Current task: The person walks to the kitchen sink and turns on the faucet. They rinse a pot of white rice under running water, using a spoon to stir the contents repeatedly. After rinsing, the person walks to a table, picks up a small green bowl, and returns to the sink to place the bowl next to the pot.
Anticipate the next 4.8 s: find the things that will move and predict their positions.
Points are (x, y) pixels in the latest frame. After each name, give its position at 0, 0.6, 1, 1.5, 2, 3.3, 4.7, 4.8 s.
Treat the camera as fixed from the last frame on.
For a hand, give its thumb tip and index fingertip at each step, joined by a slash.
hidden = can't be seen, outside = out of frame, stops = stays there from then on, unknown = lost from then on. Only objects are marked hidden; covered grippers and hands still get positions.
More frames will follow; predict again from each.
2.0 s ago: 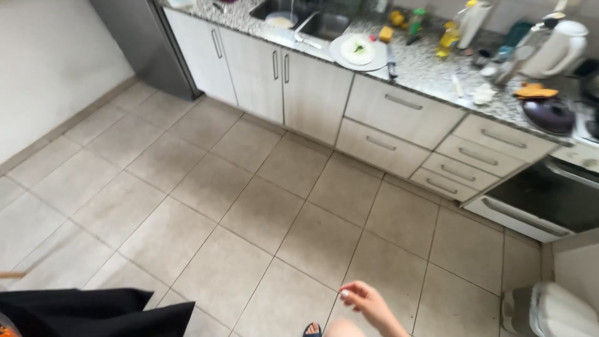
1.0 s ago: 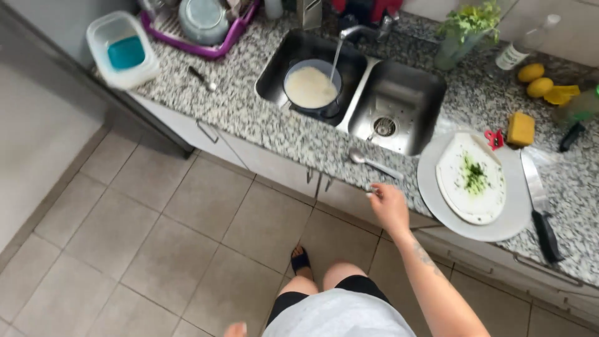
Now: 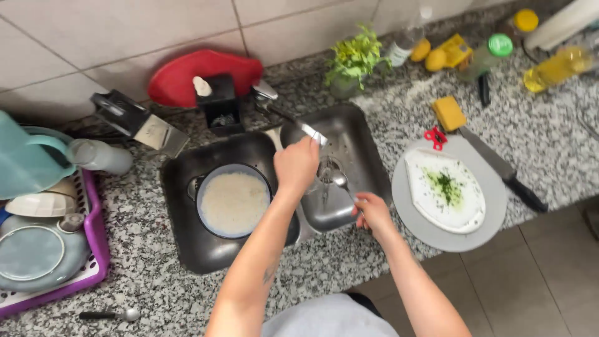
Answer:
metal spoon: (347, 190) (330, 171) (329, 170) (328, 175) (329, 169) hidden (328, 168) (330, 169)
left hand: (313, 142)/(307, 151) (325, 160)/(326, 166) (328, 164)/(330, 170) (325, 173)/(328, 175) (318, 159)/(324, 168) (332, 146)/(329, 153) (330, 166)/(328, 168) (332, 166)/(326, 169)
right hand: (357, 201)/(358, 198) (333, 179)/(332, 177) (331, 176)/(330, 176) (334, 172)/(333, 174) (336, 176)/(334, 171) (338, 168)/(338, 169) (331, 177)/(335, 182) (334, 177)/(337, 184)

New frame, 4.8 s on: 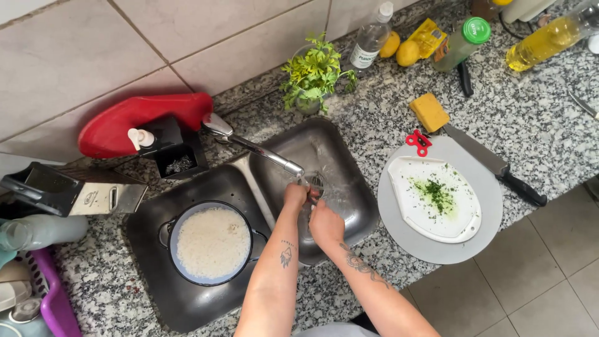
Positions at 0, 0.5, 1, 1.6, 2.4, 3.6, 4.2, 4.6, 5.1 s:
metal spoon: (310, 196) (318, 199) (300, 183) (325, 229) (320, 265) (302, 255) (310, 256) (261, 268) (239, 265)
chrome swivel faucet: (257, 149) (257, 149) (251, 155) (258, 162) (212, 151) (215, 120) (217, 121) (204, 160) (198, 184)
left hand: (313, 186)/(308, 188) (289, 178)/(291, 183) (231, 163)/(215, 135) (189, 242)/(181, 222) (218, 170)/(211, 160) (235, 126)/(224, 111) (227, 126)/(223, 112) (212, 204)/(210, 177) (202, 268)/(199, 268)
right hand: (314, 206)/(319, 211) (329, 205)/(329, 209) (305, 182)/(310, 180) (342, 249)/(337, 237) (330, 291)/(324, 283) (312, 279)/(308, 270) (322, 281)/(317, 272) (279, 284)/(273, 274) (260, 273)/(253, 264)

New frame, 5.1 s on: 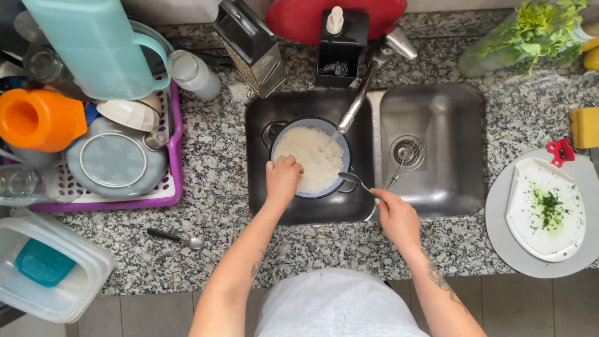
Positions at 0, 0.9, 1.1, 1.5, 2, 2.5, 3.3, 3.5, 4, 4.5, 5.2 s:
metal spoon: (361, 184) (370, 192) (354, 191) (321, 166) (322, 160) (317, 163) (313, 157) (312, 168) (317, 161) (320, 170) (321, 163)
left hand: (299, 175)/(299, 174) (290, 181)/(290, 180) (276, 197)/(273, 197) (272, 205)/(272, 207) (277, 188)/(272, 185) (276, 188)/(274, 184) (278, 188)/(274, 185) (277, 188)/(274, 185) (279, 187)/(274, 186) (277, 190)/(265, 174) (276, 189)/(266, 174)
right hand: (382, 199)/(374, 189) (386, 208)/(380, 198) (371, 206)/(365, 196) (339, 178)/(333, 171) (342, 171)/(334, 165) (335, 176)/(324, 166) (323, 178)/(317, 170) (329, 186)/(321, 180) (333, 168)/(326, 165) (329, 173)/(326, 169) (338, 170)/(334, 167)

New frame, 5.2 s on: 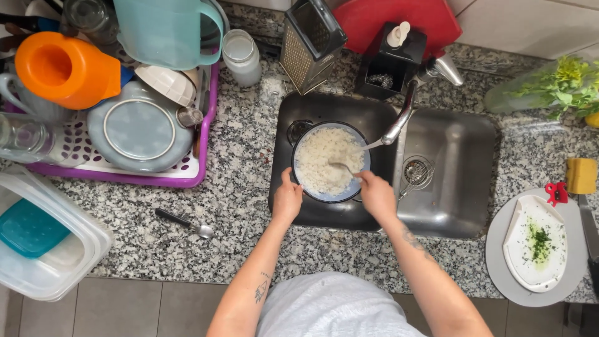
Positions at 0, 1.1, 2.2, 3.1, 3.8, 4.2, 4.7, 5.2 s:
metal spoon: (347, 169) (339, 184) (349, 177) (328, 150) (326, 148) (325, 165) (323, 185) (328, 187)
right hand: (364, 179)/(358, 175) (342, 183)/(339, 182) (363, 190)/(358, 187) (336, 164)/(334, 160) (339, 161)/(335, 158) (343, 174)/(332, 170) (346, 182)/(332, 181) (348, 181)/(336, 182)

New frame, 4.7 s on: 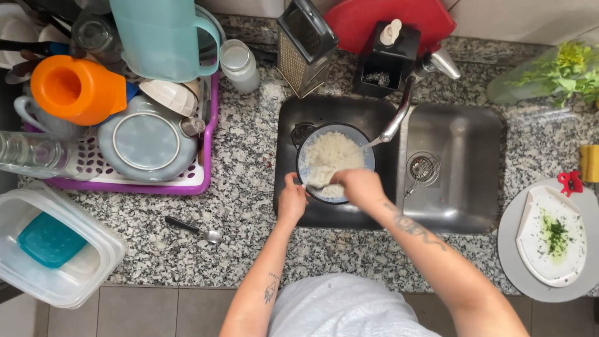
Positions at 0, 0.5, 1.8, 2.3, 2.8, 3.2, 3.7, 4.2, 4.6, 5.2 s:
metal spoon: (325, 184) (331, 186) (355, 164) (356, 156) (362, 155) (359, 177) (356, 162) (353, 145) (358, 169) (349, 182)
right hand: (347, 180)/(334, 180) (350, 179)/(339, 181) (376, 160)/(373, 159) (373, 172)/(368, 167) (376, 167)/(367, 160) (364, 182)/(361, 179) (376, 160)/(372, 154) (374, 159)/(368, 158) (375, 177)/(370, 170) (355, 189)/(351, 188)

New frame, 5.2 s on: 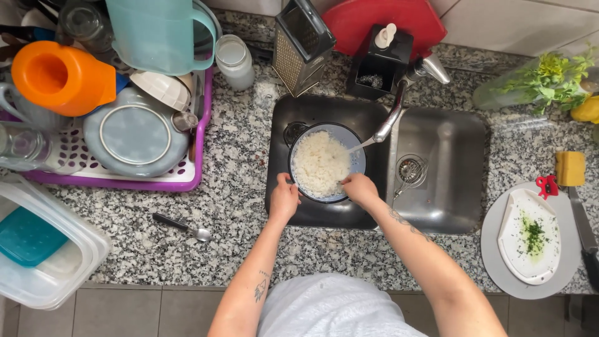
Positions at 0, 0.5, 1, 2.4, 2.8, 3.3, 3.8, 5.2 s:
metal spoon: (341, 183) (347, 156) (319, 151) (335, 171) (342, 154) (346, 160) (348, 151) (355, 174)
right hand: (347, 189)/(343, 188) (360, 173)/(352, 164) (341, 170)/(330, 158) (355, 179)/(345, 173) (367, 162)/(355, 158) (371, 161)/(359, 161) (373, 150)/(369, 152) (359, 178)/(358, 179)

